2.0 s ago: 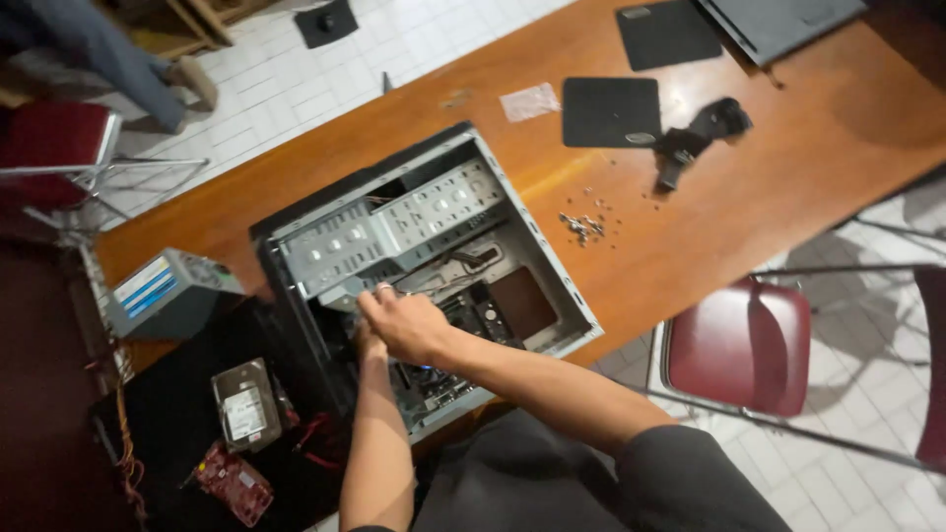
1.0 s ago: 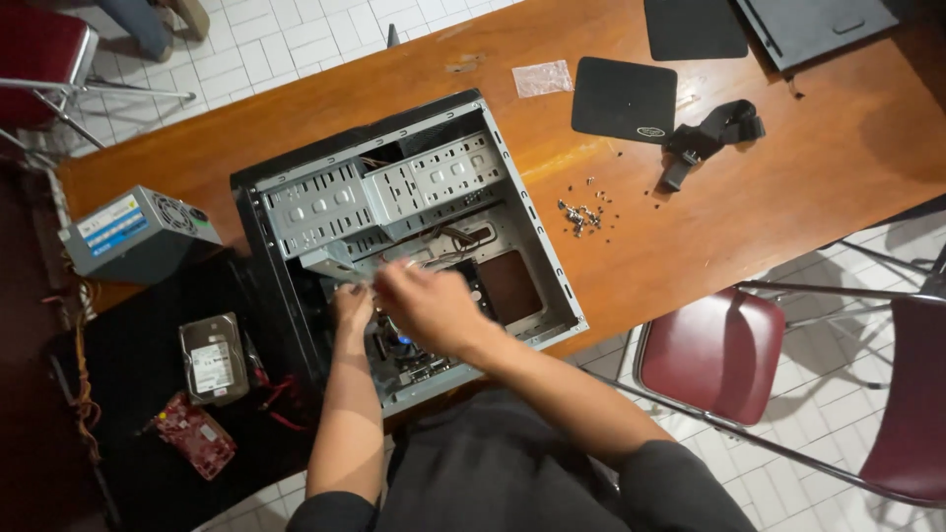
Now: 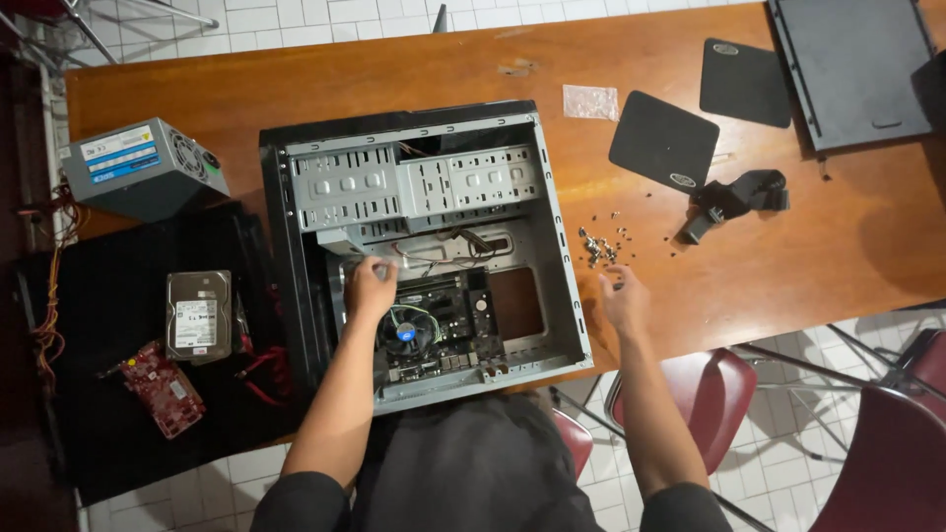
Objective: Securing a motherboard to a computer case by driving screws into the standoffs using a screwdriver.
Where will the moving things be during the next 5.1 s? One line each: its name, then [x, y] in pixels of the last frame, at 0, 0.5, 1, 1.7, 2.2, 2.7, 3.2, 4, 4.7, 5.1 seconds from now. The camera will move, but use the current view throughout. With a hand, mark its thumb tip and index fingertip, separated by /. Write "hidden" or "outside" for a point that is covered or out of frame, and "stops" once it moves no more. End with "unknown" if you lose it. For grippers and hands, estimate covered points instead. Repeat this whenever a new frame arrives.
red-handled screwdriver: [381, 270] [388, 271] [404, 275] [495, 370] [467, 360] [683, 368] [625, 349] [603, 325] [571, 268] [507, 259]
left hand: [395, 266]/[385, 267] [405, 263]/[397, 264] [431, 267]/[424, 262] [503, 379]/[490, 373] [459, 369]/[458, 359] [488, 396]/[474, 385] [494, 393]/[485, 382] [478, 377]/[474, 371] [437, 304]/[459, 299] [452, 250]/[478, 266]
right hand: [600, 275]/[608, 270] [591, 270]/[595, 268] [602, 296]/[607, 296] [498, 372]/[504, 382] [490, 374]/[476, 354] [823, 388]/[812, 379] [770, 290]/[728, 301] [722, 261]/[673, 271] [605, 243]/[615, 232] [497, 260]/[514, 239]

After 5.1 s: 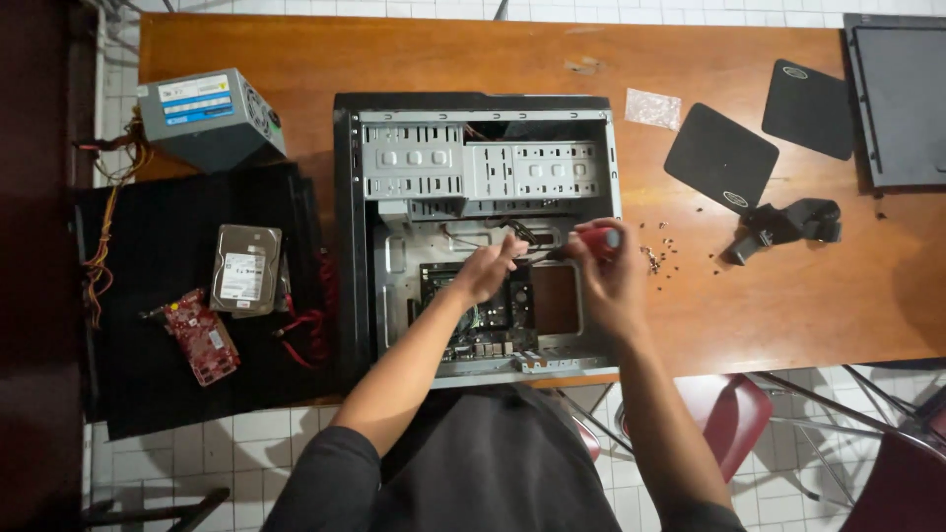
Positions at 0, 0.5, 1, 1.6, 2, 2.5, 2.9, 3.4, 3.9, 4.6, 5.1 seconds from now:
red-handled screwdriver: [579, 245] [555, 241] [544, 241] [571, 248] [584, 247] [628, 265] [662, 289] [658, 289] [648, 287] stops
left hand: [514, 231]/[531, 252] [504, 227]/[527, 251] [503, 225]/[524, 251] [511, 270]/[510, 256] [510, 272]/[510, 258] [517, 272]/[514, 268] [516, 237]/[529, 236] stops
right hand: [569, 245]/[589, 227] [540, 244]/[557, 221] [525, 249]/[539, 225] [559, 248]/[578, 226] [579, 245]/[599, 225] [645, 256]/[659, 249] [721, 298]/[719, 302] [714, 300]/[717, 298] [702, 297]/[706, 294] [708, 300]/[706, 301] [701, 305]/[704, 303]

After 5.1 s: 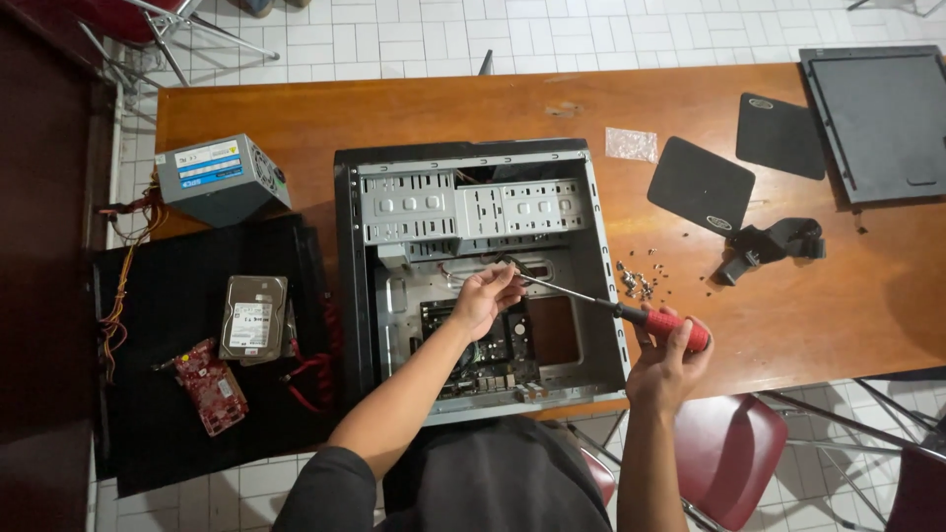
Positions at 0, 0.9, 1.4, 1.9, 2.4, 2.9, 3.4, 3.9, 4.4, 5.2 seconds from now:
red-handled screwdriver: [639, 316] [629, 311] [629, 308] [629, 294] [564, 287] [545, 282] [534, 272] [521, 270] [532, 266] [525, 271]
left hand: [512, 267]/[517, 269] [503, 259]/[511, 259] [504, 259]/[512, 261] [498, 247]/[508, 264] [505, 260]/[519, 292] [501, 256]/[517, 289] [493, 249]/[517, 282] [501, 267]/[496, 297] [505, 270]/[500, 279] [503, 268]/[509, 290]
right hand: [690, 325]/[694, 324] [679, 324]/[685, 317] [676, 315]/[681, 318] [672, 284]/[682, 292] [546, 286]/[568, 273] [530, 286]/[546, 267] [519, 288]/[529, 261] [516, 280]/[525, 252] [529, 277]/[542, 251] [526, 282]/[538, 255]

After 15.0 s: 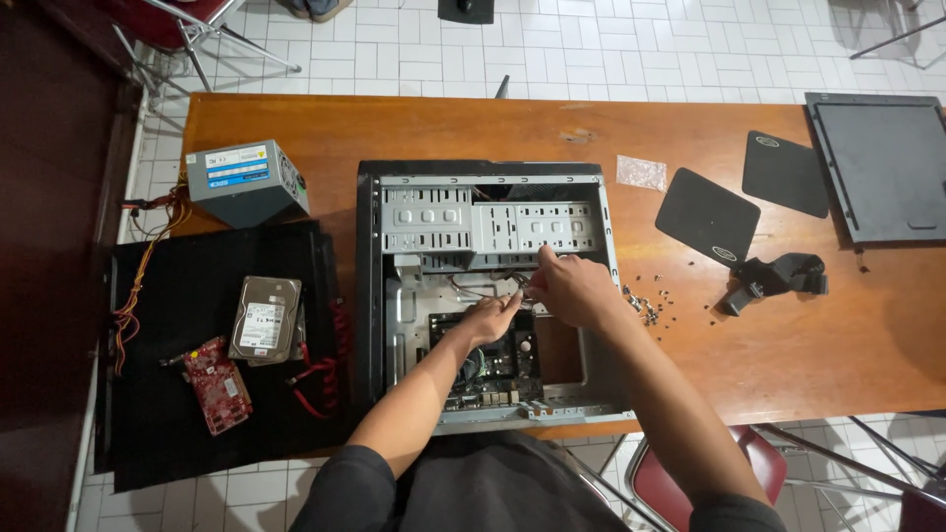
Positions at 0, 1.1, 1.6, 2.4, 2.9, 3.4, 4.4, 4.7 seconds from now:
left hand: [523, 289]/[514, 309] [515, 310]/[514, 306] [514, 313]/[513, 305] [517, 322]/[509, 304] stops

